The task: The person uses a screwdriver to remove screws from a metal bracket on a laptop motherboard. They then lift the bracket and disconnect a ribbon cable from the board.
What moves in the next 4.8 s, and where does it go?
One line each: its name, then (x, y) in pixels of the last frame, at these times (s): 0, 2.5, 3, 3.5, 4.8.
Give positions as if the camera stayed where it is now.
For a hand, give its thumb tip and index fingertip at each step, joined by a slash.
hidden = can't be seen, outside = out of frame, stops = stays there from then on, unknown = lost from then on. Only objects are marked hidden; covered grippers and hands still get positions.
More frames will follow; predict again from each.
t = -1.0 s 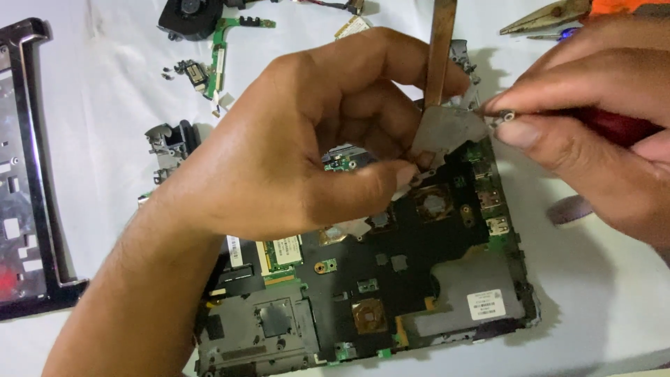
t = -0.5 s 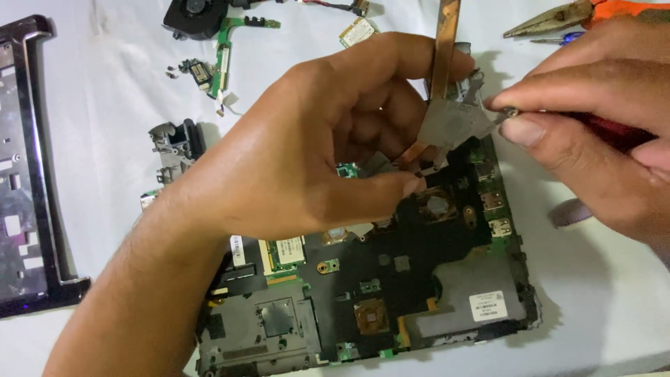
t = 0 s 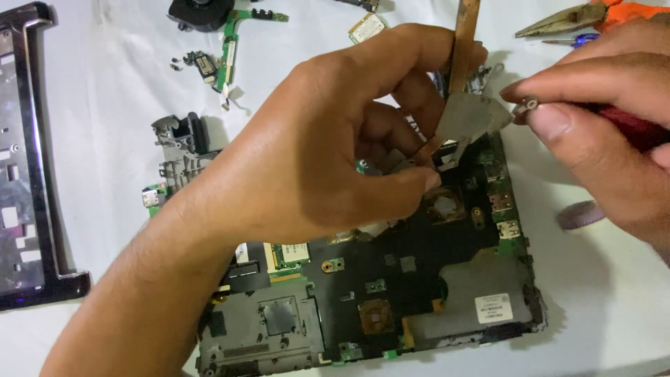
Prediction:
metal heatsink bracket with copper pipe: (463, 117) (466, 123) (468, 142) (467, 161) (491, 235)
left hand: (428, 177)/(472, 71) (424, 181)/(488, 29) (394, 225)/(454, 106) (425, 222)/(509, 112) (413, 207)/(440, 207)

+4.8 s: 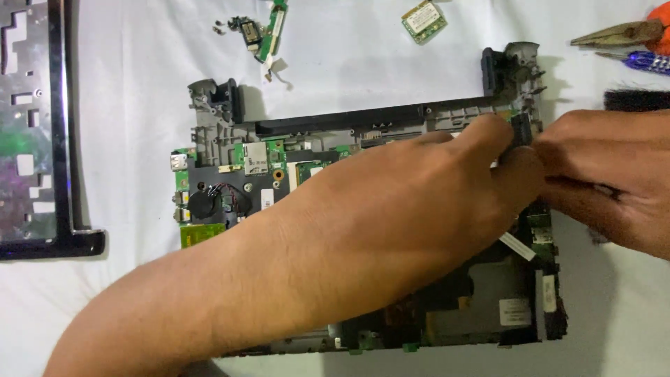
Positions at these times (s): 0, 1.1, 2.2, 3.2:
metal heatsink bracket with copper pipe: (520, 232) (512, 193) (483, 200) (480, 208)
left hand: (462, 190)/(492, 192) (318, 225)/(322, 201) (326, 224)/(325, 199) (339, 238)/(340, 202)
right hand: (533, 200)/(508, 176) (557, 183)/(548, 165) (527, 200)/(505, 179) (506, 293)/(523, 255)

